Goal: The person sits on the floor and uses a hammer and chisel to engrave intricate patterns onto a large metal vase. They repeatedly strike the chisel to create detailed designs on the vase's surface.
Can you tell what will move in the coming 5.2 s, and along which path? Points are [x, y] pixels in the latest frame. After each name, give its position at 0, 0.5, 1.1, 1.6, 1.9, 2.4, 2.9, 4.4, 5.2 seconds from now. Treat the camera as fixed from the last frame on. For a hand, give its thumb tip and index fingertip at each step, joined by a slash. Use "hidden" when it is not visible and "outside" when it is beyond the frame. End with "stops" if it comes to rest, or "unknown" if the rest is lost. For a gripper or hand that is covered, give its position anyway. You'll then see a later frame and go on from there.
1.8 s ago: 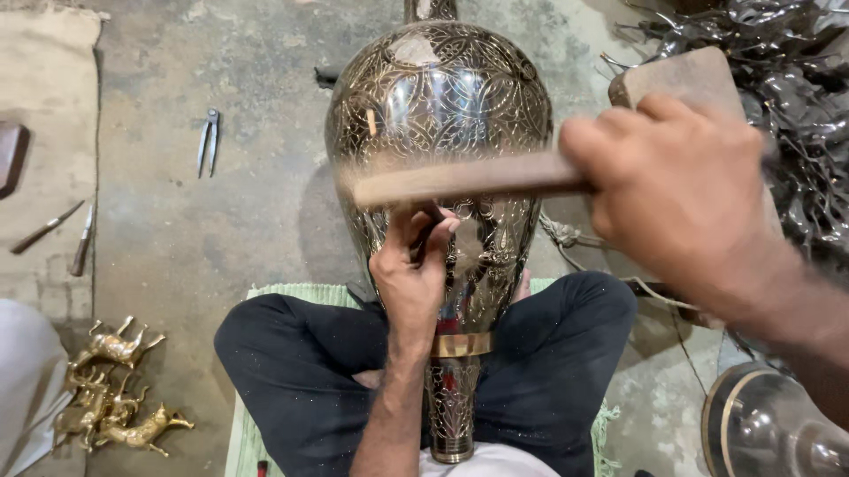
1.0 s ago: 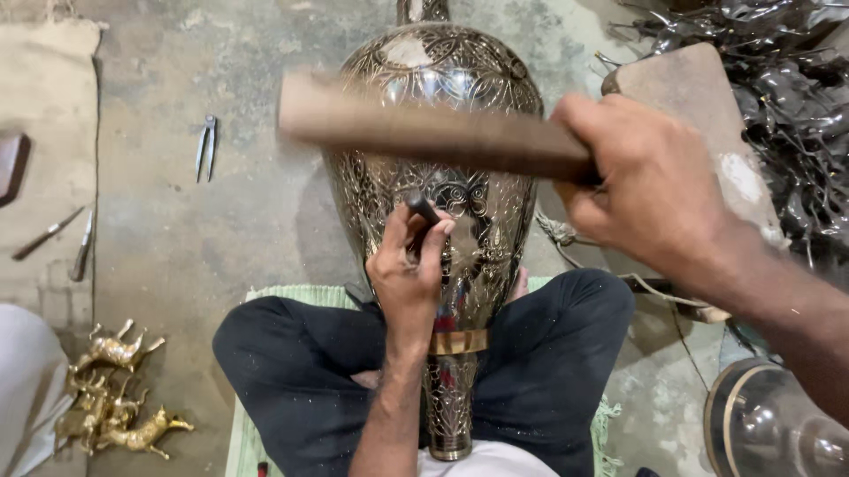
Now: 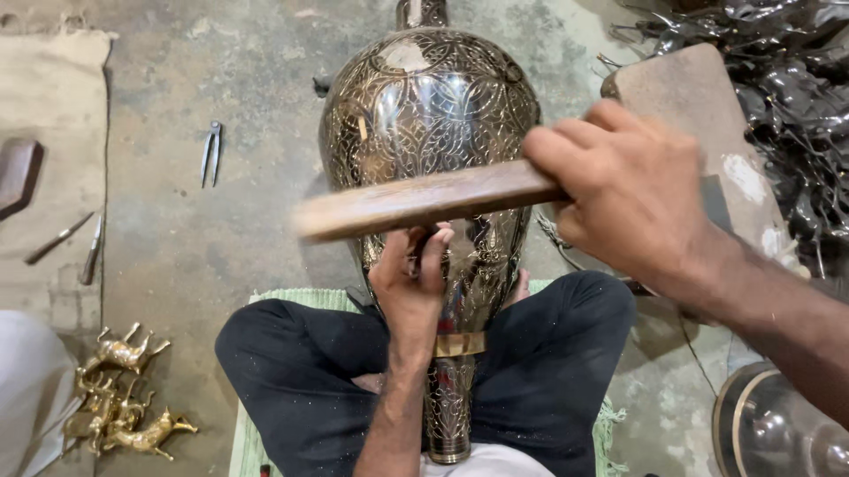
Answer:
wooden mallet stick: [484, 189] [441, 160] [452, 199] [435, 154] [495, 191] [467, 196] [442, 169] [486, 139] [596, 199]
dark metal chisel: [419, 246] [417, 226] [415, 248] [418, 227] [421, 238] [421, 244] [423, 231] [432, 225] [335, 198]
left hand: [435, 227]/[430, 218] [439, 231]/[430, 217] [442, 233]/[421, 219] [443, 232]/[435, 225] [440, 234]/[434, 219] [444, 235]/[434, 220] [444, 235]/[433, 223] [452, 239]/[430, 208] [365, 210]/[343, 187]
right hand: [562, 163]/[562, 153] [541, 170]/[539, 155] [532, 169]/[535, 159] [523, 180]/[537, 165] [539, 170]/[543, 156] [555, 175]/[553, 161] [548, 189]/[550, 164] [574, 193]/[572, 166] [586, 249]/[596, 236]

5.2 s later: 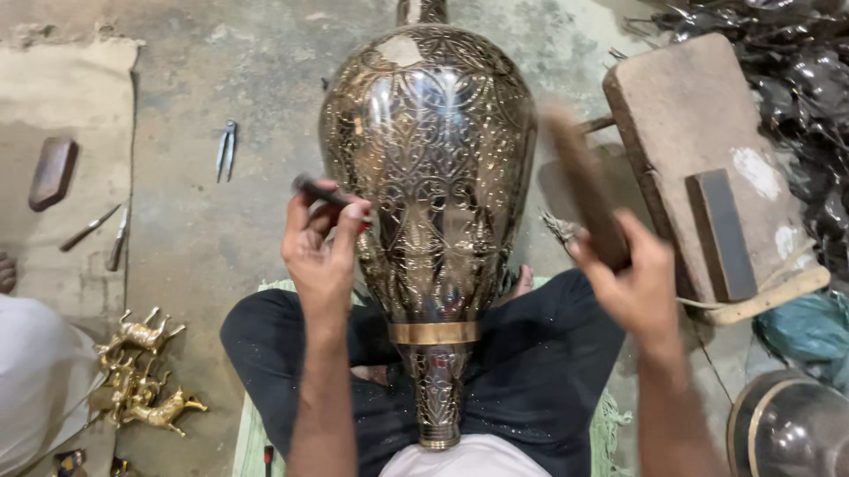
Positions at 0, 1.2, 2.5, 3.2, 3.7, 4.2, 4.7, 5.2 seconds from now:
wooden mallet stick: [590, 196] [517, 196] [535, 164] [538, 164] [542, 183] [542, 190] [611, 203] [594, 227]
dark metal chisel: [326, 196] [427, 213] [428, 193] [434, 195] [437, 202] [434, 205] [431, 162] [453, 165]
left hand: [355, 207]/[333, 186] [429, 231]/[423, 188] [433, 217]/[424, 171] [428, 216]/[429, 174] [435, 220]/[431, 182] [419, 226]/[425, 177] [443, 191]/[431, 147] [449, 184]/[453, 146]
right hand: [579, 247]/[590, 234] [572, 226]/[533, 165] [592, 210]/[561, 134] [597, 210]/[567, 142] [610, 213]/[575, 160] [594, 215]/[567, 157] [582, 257]/[598, 234] [572, 279]/[578, 258]

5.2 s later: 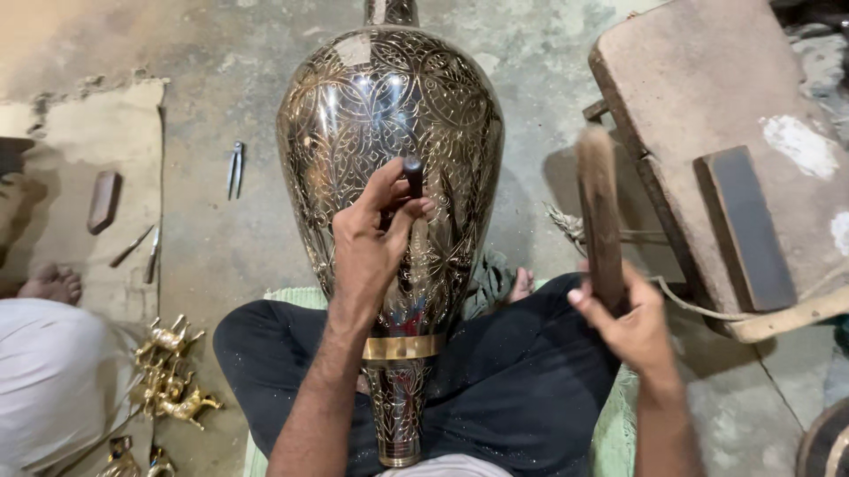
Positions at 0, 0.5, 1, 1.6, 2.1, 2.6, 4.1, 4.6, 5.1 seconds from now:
wooden mallet stick: [602, 232] [523, 161] [521, 86] [497, 98] [499, 160] [486, 129] [489, 168] [476, 142] [483, 165]
dark metal chisel: [413, 180] [404, 180] [400, 193] [401, 183] [401, 191] [402, 193] [404, 200] [397, 200] [397, 197]
left hand: [413, 200]/[407, 162] [403, 200]/[396, 158] [405, 202]/[394, 174] [403, 209]/[395, 168] [399, 210]/[398, 169] [408, 209]/[399, 176] [409, 211]/[402, 188] stops
right hand: [575, 294]/[585, 269] [584, 189]/[585, 170] [579, 155]/[579, 137] [566, 170]/[570, 155] [576, 160]/[583, 159] [581, 170]/[580, 160] [570, 171]/[567, 157] [569, 174]/[572, 154] [568, 172]/[565, 160]

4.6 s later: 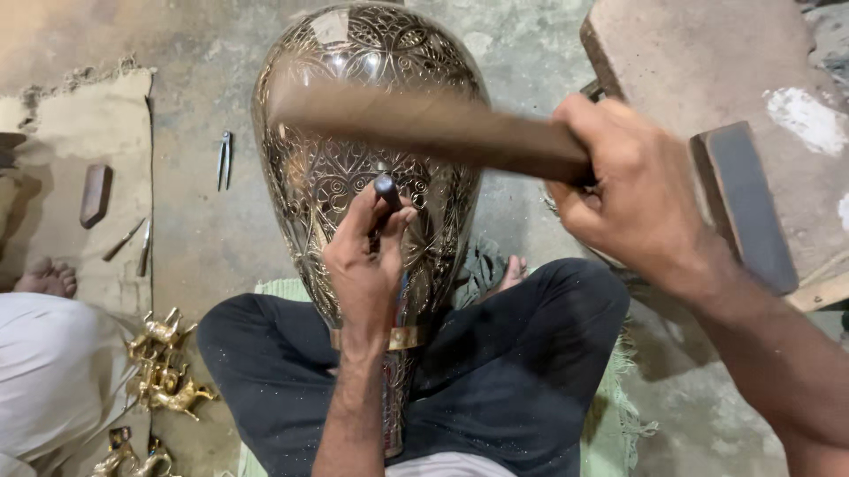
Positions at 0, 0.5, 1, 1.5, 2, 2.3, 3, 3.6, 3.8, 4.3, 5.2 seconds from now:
wooden mallet stick: [464, 133] [474, 157] [468, 163] [466, 117] [468, 170] [469, 154] [492, 132] [481, 125] [470, 153] [454, 166] [459, 200]
dark metal chisel: [387, 195] [388, 192] [392, 202] [392, 196] [398, 208] [399, 206] [404, 200] [398, 211] [404, 212] [404, 207] [405, 235]
left hand: [400, 211]/[392, 185] [400, 209]/[391, 186] [398, 207]/[395, 187] [400, 207]/[398, 186] [406, 211]/[404, 196] [407, 217]/[401, 191] [410, 219]/[394, 189] [404, 226]/[391, 197] [409, 227]/[395, 199] [409, 225]/[396, 203] [412, 232]/[408, 211]
right hand: [564, 164]/[566, 143] [565, 162]/[561, 149] [557, 156]/[555, 148] [565, 159]/[558, 153] [554, 152]/[552, 147] [552, 168]/[551, 156] [543, 181]/[539, 159] [537, 180]/[535, 145] [529, 180]/[524, 152] [537, 174]/[526, 154] [540, 191]/[528, 173]

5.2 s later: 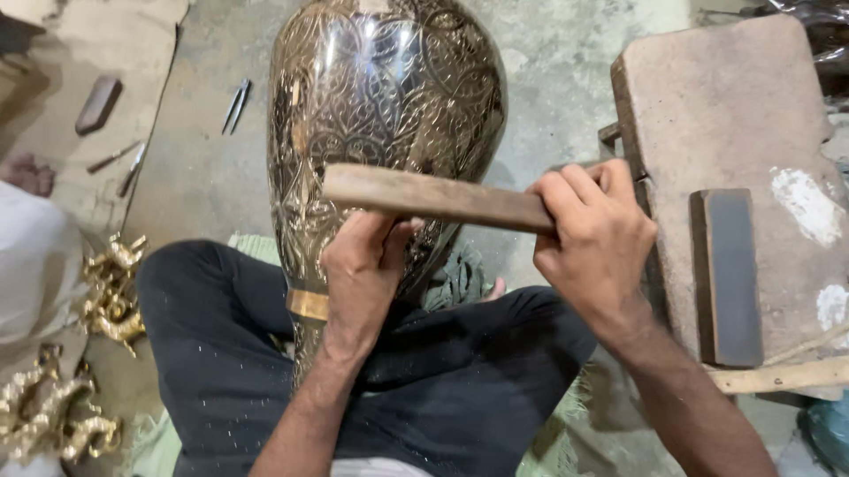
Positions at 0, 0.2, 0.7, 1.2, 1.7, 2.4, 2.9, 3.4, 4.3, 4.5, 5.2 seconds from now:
wooden mallet stick: [464, 203] [467, 200] [665, 224] [604, 280] [592, 220] [562, 140] [512, 170] [553, 139] [509, 186] [551, 185] [568, 185]
dark metal chisel: [402, 223] [403, 218] [284, 137] [407, 125] [408, 130] [414, 141] [403, 140] [413, 140] [414, 156] [418, 154] [411, 161]
left hand: [409, 221]/[412, 199] [402, 225]/[408, 197] [320, 161]/[310, 139] [394, 155]/[414, 112] [396, 165]/[412, 107] [398, 160]/[421, 122] [396, 165]/[409, 128] [395, 172]/[411, 121] [397, 171]/[421, 135] [398, 177]/[420, 140] [393, 186]/[417, 145]
right hand: [548, 216]/[540, 193] [550, 220]/[544, 192] [577, 262]/[598, 260] [527, 340]/[546, 327] [561, 302]/[584, 276] [553, 233]/[565, 187] [558, 228]/[573, 196] [536, 217]/[556, 197] [545, 236]/[555, 197] [538, 239]/[547, 214] [540, 240]/[555, 224]

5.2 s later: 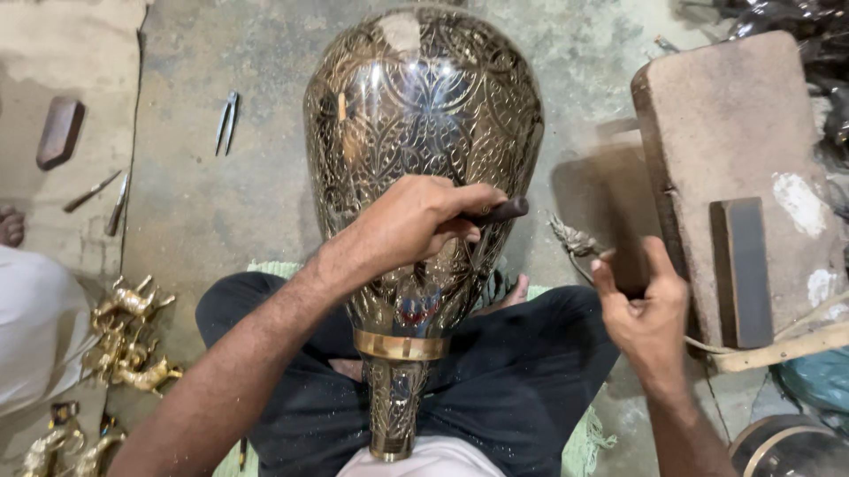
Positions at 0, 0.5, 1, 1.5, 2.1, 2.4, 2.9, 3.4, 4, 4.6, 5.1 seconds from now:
wooden mallet stick: [626, 219] [655, 232] [590, 234] [628, 228] [581, 227] [649, 234] [615, 256] [576, 240] [610, 260] [676, 245] [597, 268]
dark metal chisel: [497, 212] [498, 215] [495, 213] [492, 218] [492, 223] [491, 226] [494, 226] [491, 227] [485, 227] [487, 234] [486, 234]
left hand: [480, 234]/[503, 199] [477, 233]/[500, 203] [473, 231]/[500, 202] [475, 243]/[492, 206] [472, 250]/[484, 217] [471, 251]/[490, 214] [469, 251]/[487, 215] [468, 245]/[490, 215] [466, 251]/[486, 215] [465, 257]/[485, 221] [461, 259]/[480, 225]
right hand: [602, 265]/[616, 253] [601, 274]/[618, 263] [612, 281]/[627, 269] [609, 280]/[625, 266] [597, 286]/[613, 261] [591, 290]/[606, 280] [588, 300]/[605, 280] [590, 295]/[604, 284] [582, 303]/[600, 285] [588, 295]/[605, 287] [578, 301]/[595, 285]

